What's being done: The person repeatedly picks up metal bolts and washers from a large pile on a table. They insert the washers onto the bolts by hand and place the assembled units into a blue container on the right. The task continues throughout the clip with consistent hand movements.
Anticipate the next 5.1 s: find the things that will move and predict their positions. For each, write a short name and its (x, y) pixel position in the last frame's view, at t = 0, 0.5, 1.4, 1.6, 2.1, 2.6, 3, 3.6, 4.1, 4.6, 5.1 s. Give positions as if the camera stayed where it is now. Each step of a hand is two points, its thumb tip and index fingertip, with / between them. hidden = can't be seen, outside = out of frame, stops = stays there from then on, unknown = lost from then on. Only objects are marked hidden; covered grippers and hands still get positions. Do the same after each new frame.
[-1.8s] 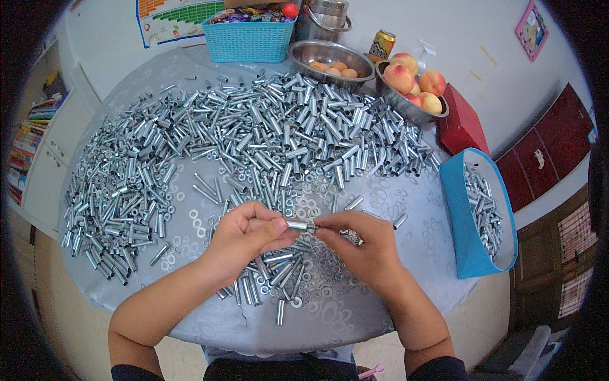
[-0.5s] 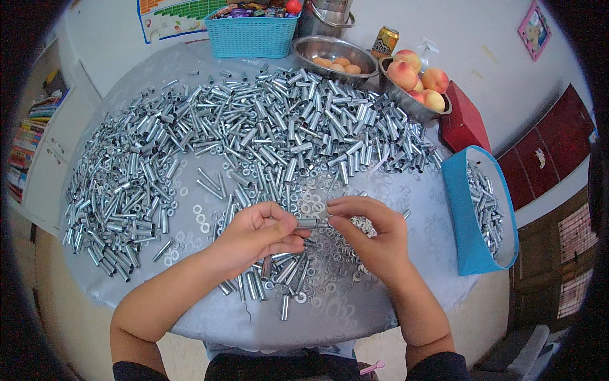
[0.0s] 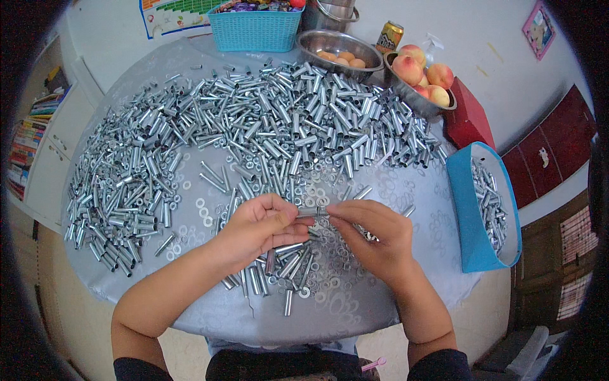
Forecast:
silver bolt with sleeve: (307, 212) (306, 212) (308, 211) (309, 213) (310, 213) (310, 215) (313, 218) (317, 224) stops
small hex nut: hidden hidden hidden (334, 206) (327, 214) (330, 220) (331, 220) (333, 226) stops
left hand: (290, 209)/(292, 214) (289, 208)/(292, 212) (289, 208)/(296, 212) (290, 209)/(297, 212) (290, 210)/(296, 213) (292, 212)/(296, 215) (295, 214)/(298, 217) (298, 217)/(299, 219) stops
right hand: (336, 223)/(333, 209) (329, 224)/(329, 207) (341, 221)/(337, 208) (335, 218)/(337, 199) (333, 226)/(330, 207) (325, 234)/(333, 210) (331, 235)/(333, 214) (329, 242)/(335, 215) (330, 237)/(333, 220) stops

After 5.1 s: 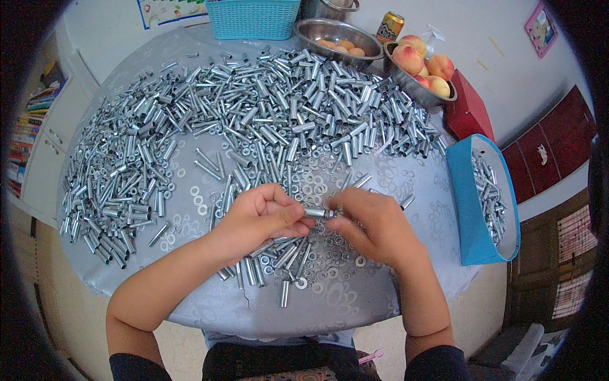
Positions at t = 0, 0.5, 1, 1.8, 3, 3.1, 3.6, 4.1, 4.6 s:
left hand: (296, 207)/(295, 210) (297, 209)/(297, 211) (296, 210)/(296, 210) (295, 209)/(294, 211) (275, 199)/(278, 190) (263, 186)/(268, 176) (262, 214)/(283, 191) (262, 199)/(278, 186) (279, 237)/(286, 222)
right hand: (329, 225)/(334, 211) (322, 225)/(334, 212) (322, 227)/(333, 217) (316, 223)/(328, 212) (343, 191)/(349, 178) (331, 206)/(333, 191) (318, 232)/(313, 214) (318, 230)/(316, 216) (321, 222)/(323, 208)

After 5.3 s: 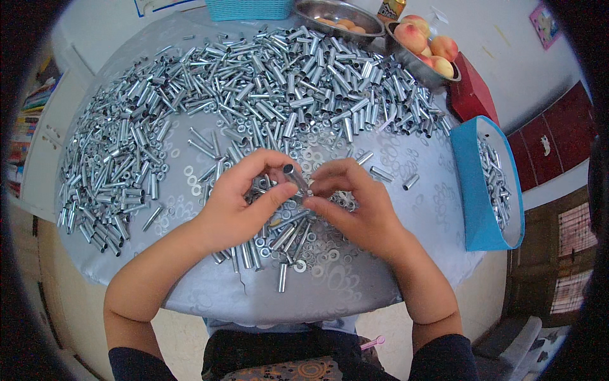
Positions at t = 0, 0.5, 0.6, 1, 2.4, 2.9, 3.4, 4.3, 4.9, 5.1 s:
silver metal sleeve: (295, 177) (301, 188) (303, 192) (297, 198) (301, 197) (300, 197) hidden hidden hidden hidden
flat metal washer: hidden hidden hidden hidden hidden hidden (313, 184) (305, 198) stops
left hand: (289, 191)/(291, 167) (297, 203)/(303, 181) (296, 207)/(303, 188) (292, 211)/(300, 194) stops
right hand: (308, 206)/(317, 176) (307, 213)/(322, 143) (310, 212)/(323, 140) (343, 177)/(339, 157) (322, 191)/(323, 180) (327, 177)/(329, 172) (321, 190)/(324, 179) (321, 200)/(320, 181) (340, 193)/(332, 176) (345, 190)/(338, 175)

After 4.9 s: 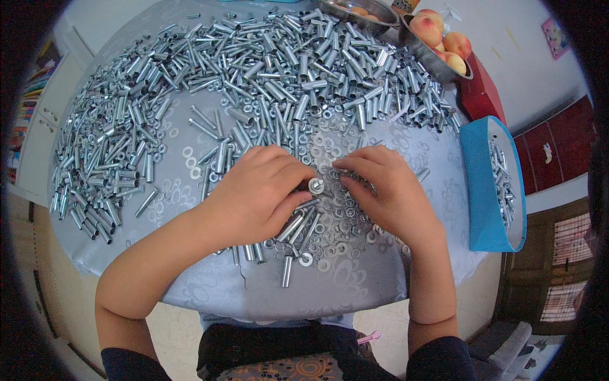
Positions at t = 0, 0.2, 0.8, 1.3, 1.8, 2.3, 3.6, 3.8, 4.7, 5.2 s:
right hand: (350, 182)/(343, 165) (356, 180)/(350, 164) (364, 178)/(354, 164) (365, 180)/(361, 166) (349, 184)/(351, 167) (331, 194)/(329, 177) (327, 201)/(336, 178) (325, 207)/(331, 182) (336, 220)/(329, 184) (357, 217)/(337, 182)

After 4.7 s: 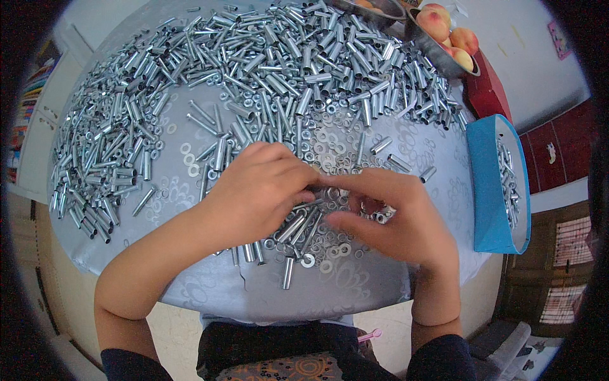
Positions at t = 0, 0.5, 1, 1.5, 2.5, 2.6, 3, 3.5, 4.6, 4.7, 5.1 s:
silver threaded bolt: hidden hidden hidden hidden (313, 183) (313, 183) (313, 183) (313, 183) (311, 168) (317, 169) (341, 177)
left hand: (304, 200)/(315, 182) (308, 200)/(315, 183) (306, 194)/(313, 181) (304, 198)/(313, 182) (305, 193)/(312, 164) (305, 193)/(312, 166) (281, 185)/(303, 156) (260, 184)/(285, 151) (286, 187)/(278, 172) (287, 231)/(267, 212) (292, 227)/(279, 213)
right hand: (340, 220)/(332, 182) (361, 217)/(341, 181) (366, 206)/(352, 178) (365, 209)/(346, 181) (496, 118)/(467, 109) (458, 107)/(439, 106) (342, 169)/(347, 143) (337, 195)/(331, 177) (328, 187)/(322, 164) (332, 186)/(322, 157) (344, 171)/(350, 146)

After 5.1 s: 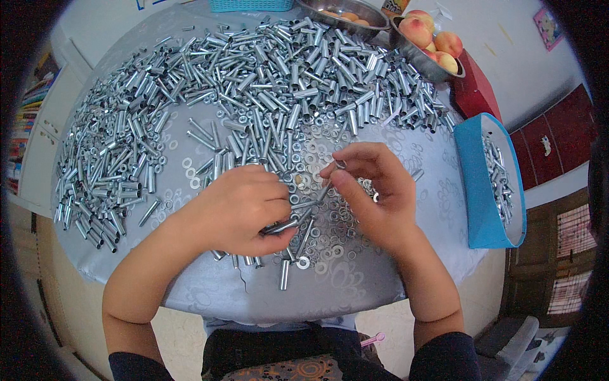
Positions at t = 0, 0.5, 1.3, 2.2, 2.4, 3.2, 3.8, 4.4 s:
silver threaded bolt: (329, 184) (319, 182) (276, 147) (319, 172) (319, 173) (339, 163) (324, 175) (306, 189)
silver metal sleeve: (281, 227) (281, 207) (281, 170) (300, 160) (298, 159) (315, 169) hidden hidden
flat metal washer: hidden hidden hidden (326, 174) (327, 174) (336, 165) (322, 177) (307, 189)
left hand: (287, 233)/(275, 219) (299, 203)/(291, 191) (271, 151)/(287, 154) (279, 151)/(290, 149) (277, 150)/(289, 149) (293, 175)/(301, 165) (307, 205)/(315, 178) (304, 203)/(312, 161)
right hand: (331, 178)/(335, 155) (328, 183)/(326, 161) (341, 177)/(332, 152) (331, 180)/(332, 167) (332, 182)/(333, 168) (337, 168)/(338, 154) (320, 197)/(317, 180) (335, 196)/(331, 186)

